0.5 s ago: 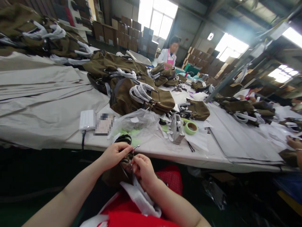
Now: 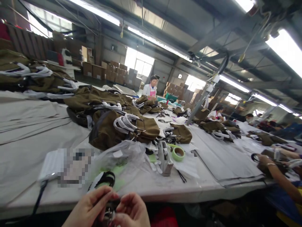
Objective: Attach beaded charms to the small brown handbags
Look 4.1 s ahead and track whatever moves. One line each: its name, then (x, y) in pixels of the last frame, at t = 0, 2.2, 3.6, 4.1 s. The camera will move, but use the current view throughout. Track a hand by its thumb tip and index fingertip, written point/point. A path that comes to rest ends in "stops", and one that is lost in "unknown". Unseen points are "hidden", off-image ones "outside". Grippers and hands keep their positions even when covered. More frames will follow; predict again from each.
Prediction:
small brown handbag with white-wrapped handles: (107, 216) outside hidden outside
coiled black shoulder strap: (104, 181) (108, 183) outside outside
left hand: (115, 194)/(116, 203) (102, 185)/(96, 184) outside outside
right hand: (115, 215)/(119, 209) outside unknown

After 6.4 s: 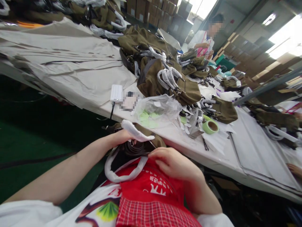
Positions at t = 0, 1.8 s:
small brown handbag with white-wrapped handles: (137, 145) (130, 140)
right hand: (158, 162)/(147, 160) (142, 157)/(141, 153)

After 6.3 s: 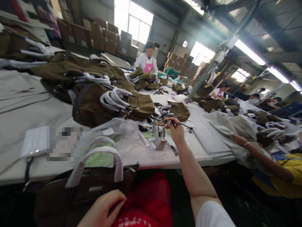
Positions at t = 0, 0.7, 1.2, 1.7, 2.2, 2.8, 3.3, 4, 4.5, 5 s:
small brown handbag with white-wrapped handles: (85, 195) (80, 208) (72, 213) (72, 213) (72, 213) (72, 213) (72, 213) (73, 212) stops
beaded charm with key ring and cord: (173, 124) (147, 165) (133, 188) (126, 195) (125, 196) (128, 201) (127, 209) (121, 205) (118, 199) (116, 198)
left hand: (123, 205)/(125, 208) (117, 204)/(122, 198) (126, 198)/(128, 191) (120, 198)/(121, 194) (120, 202)/(123, 189) (128, 197)/(129, 202) (120, 188)/(122, 192) unknown
right hand: (168, 124)/(166, 120) (153, 152)/(149, 151) (138, 176)/(132, 176) (132, 180)/(126, 187) (124, 204)/(127, 198) (133, 194)/(133, 204) (128, 187)/(127, 193) (118, 188)/(118, 193) (115, 184)/(115, 189) (115, 182)/(115, 187)

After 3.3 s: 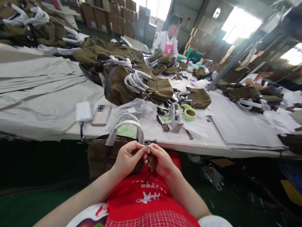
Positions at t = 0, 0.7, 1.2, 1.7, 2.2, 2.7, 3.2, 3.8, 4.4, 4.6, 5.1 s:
beaded charm with key ring and cord: (151, 161) (144, 160) (143, 157) (141, 156) (135, 155) (136, 148) stops
right hand: (151, 149)/(149, 153) (142, 150)/(141, 154) (139, 147)/(139, 151) (139, 146)/(139, 149) (136, 147)/(133, 146) (165, 138)/(166, 134) (184, 138)/(182, 136) (187, 141)/(186, 140) (191, 141)/(189, 140) (200, 141)/(198, 140) (184, 154)/(181, 154)

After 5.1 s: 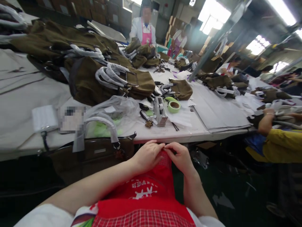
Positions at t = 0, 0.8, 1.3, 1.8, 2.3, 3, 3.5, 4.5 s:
beaded charm with key ring and cord: (118, 153) (113, 159) (110, 159) (108, 163) (109, 164) (110, 163) (110, 162) (108, 161)
left hand: (161, 156)/(164, 150) (114, 157)/(113, 158) (116, 155)/(116, 154) (113, 156)/(117, 156) (117, 157)/(116, 155) (117, 160)/(116, 154) stops
right hand: (168, 148)/(166, 149) (126, 157)/(125, 160) (119, 152)/(118, 155) (118, 152)/(119, 156) (123, 150)/(122, 155) (127, 151)/(127, 154) (125, 152)/(125, 155) (124, 151)/(126, 154)

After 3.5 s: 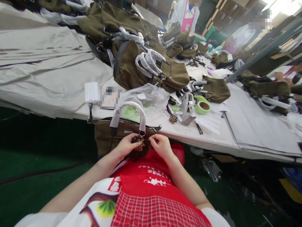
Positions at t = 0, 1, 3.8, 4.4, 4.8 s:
left hand: (143, 143)/(142, 138) (142, 144)/(141, 138) (142, 136)/(139, 137) (137, 142)/(135, 140) (137, 134)/(138, 137)
right hand: (151, 139)/(149, 142) (150, 137)/(150, 140) (144, 135)/(141, 137) (140, 141)/(138, 141) (140, 141)/(139, 143)

